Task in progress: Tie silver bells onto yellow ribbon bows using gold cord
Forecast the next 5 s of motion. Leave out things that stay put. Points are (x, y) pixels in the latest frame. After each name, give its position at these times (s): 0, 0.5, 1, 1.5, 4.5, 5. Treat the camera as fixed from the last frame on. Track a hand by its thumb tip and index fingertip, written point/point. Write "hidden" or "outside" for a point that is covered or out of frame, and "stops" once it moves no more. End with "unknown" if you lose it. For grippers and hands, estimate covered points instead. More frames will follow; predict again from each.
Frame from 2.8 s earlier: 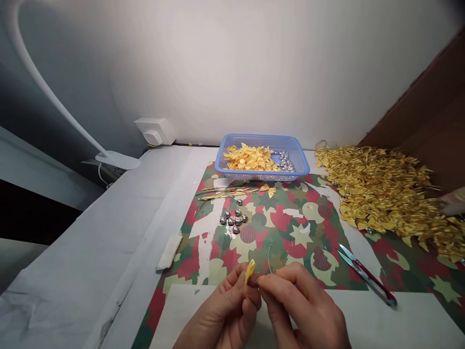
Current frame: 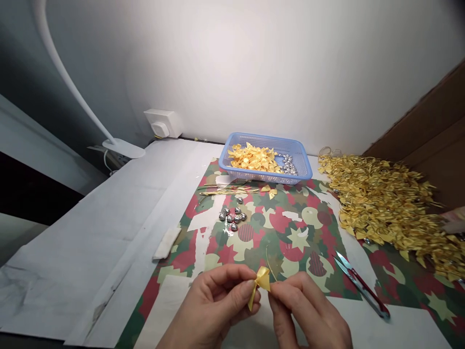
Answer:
yellow ribbon bow: (260, 283) (260, 285) (261, 292) (261, 297) (256, 252) (256, 252)
small silver bell: (233, 227) (233, 227) (233, 227) (233, 227) (233, 226) (241, 244)
needle with gold thread: hidden hidden hidden (273, 279) hidden (261, 273)
left hand: (264, 280)/(260, 286) (263, 281)/(260, 286) (266, 285)/(264, 294) (267, 289)/(265, 305) (231, 229)/(237, 227) (240, 242)/(242, 241)

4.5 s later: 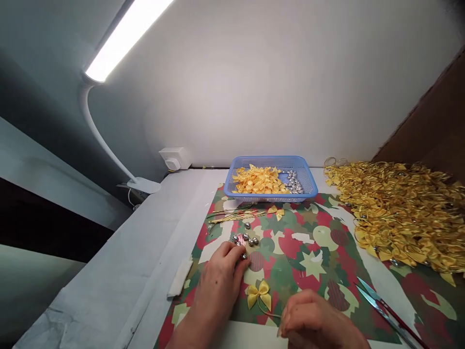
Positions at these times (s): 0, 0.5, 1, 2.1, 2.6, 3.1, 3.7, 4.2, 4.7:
yellow ribbon bow: (258, 295) (258, 295) (258, 295) (258, 295) (258, 295) (258, 295) (277, 301) (273, 308) (272, 306)
small silver bell: (244, 255) (250, 278) (254, 301) hidden (262, 305) (267, 299) (272, 312) (273, 321) hidden
needle with gold thread: hidden (274, 310) (264, 310) hidden (307, 302) (310, 301) (312, 299) (286, 307) hidden
left hand: (243, 257)/(250, 253) (251, 273)/(254, 271) (261, 303)/(256, 289) (263, 315)/(283, 301) (261, 310)/(262, 291) (261, 301)/(269, 298) (260, 296)/(265, 311) (271, 311)/(270, 313) (269, 312)/(261, 315)

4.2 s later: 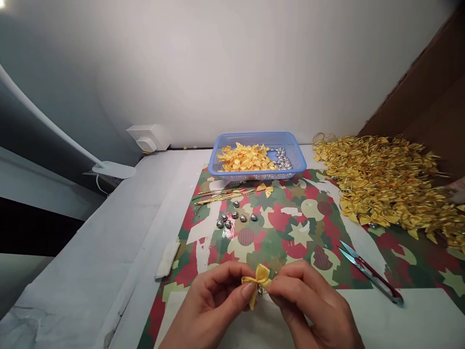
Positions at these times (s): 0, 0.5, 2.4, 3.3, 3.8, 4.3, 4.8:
yellow ribbon bow: (258, 281) (256, 279) (257, 288) (258, 287) (265, 315) (258, 324) outside
small silver bell: (260, 291) hidden hidden hidden hidden hidden (268, 347)
needle with gold thread: (273, 276) hidden hidden hidden hidden (274, 269) (286, 259)
right hand: (278, 291)/(267, 300) (281, 291)/(268, 289) (277, 290)/(271, 302) (276, 278)/(275, 277) (262, 274)/(269, 289) (273, 233)/(279, 252) (296, 215)/(301, 225)

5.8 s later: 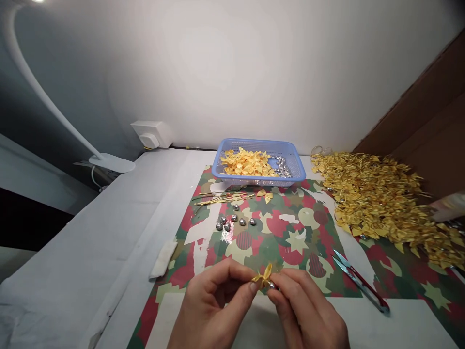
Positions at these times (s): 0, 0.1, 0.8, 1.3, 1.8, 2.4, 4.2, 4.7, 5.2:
yellow ribbon bow: (264, 277) (264, 277) (267, 282) (265, 301) (270, 304) (271, 301) (265, 307) (259, 300) (253, 295)
small silver bell: (270, 285) (272, 286) (264, 300) (260, 315) (265, 313) (269, 310) (252, 302) hidden hidden
needle with gold thread: hidden hidden hidden (308, 261) (279, 279) (274, 278) (259, 290) (263, 278) (263, 283)
left hand: (261, 282)/(260, 288) (259, 281)/(258, 285) (263, 283)/(260, 293) (265, 289)/(255, 302) (269, 297)/(262, 309) (266, 311)/(271, 290) (254, 299)/(257, 275) unknown
right hand: (275, 292)/(267, 282) (277, 294)/(267, 285) (271, 288)/(268, 321) (337, 256)/(327, 244) (296, 274)/(284, 277) (273, 286)/(285, 326) (274, 298)/(273, 317) (281, 284)/(262, 286) (274, 307)/(267, 327)

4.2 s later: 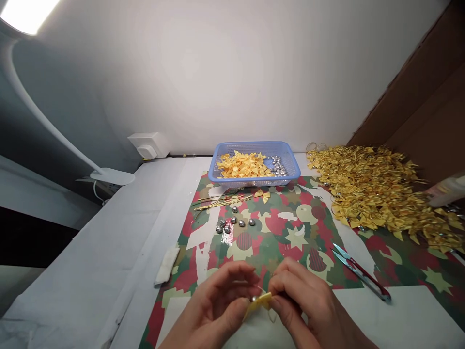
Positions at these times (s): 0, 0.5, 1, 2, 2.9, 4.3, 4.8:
yellow ribbon bow: (260, 302) (255, 296) (250, 292) (250, 284) (244, 275) stops
small silver bell: (253, 300) hidden hidden hidden (242, 289) hidden hidden
needle with gold thread: (259, 288) (261, 276) (262, 281) (264, 292) (262, 282) (264, 248) (261, 257)
gold cord piece: hidden hidden hidden hidden (220, 197) (264, 263) (265, 285)
right hand: (273, 295)/(273, 313) (279, 280)/(262, 283) (274, 303)/(268, 323) (276, 287)/(269, 302) (274, 277)/(269, 291) (271, 258)/(257, 264) (272, 268)/(257, 259)

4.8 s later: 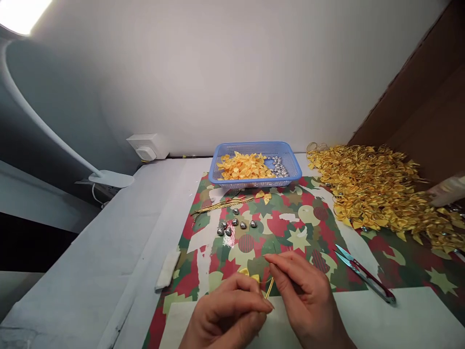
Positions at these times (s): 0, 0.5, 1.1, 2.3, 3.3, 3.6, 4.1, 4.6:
needle with gold thread: (264, 260) hidden hidden (265, 278) (266, 283) (269, 265) (268, 279) (268, 281)
gold cord piece: (269, 289) (266, 296) (262, 303) (264, 303) (265, 300) stops
right hand: (275, 272)/(260, 262) (284, 289)/(264, 269) (275, 294)/(258, 279) (276, 295)/(263, 306) (279, 292)/(275, 313) (283, 296)/(265, 290) (277, 296)/(273, 313) (279, 299)/(272, 316)

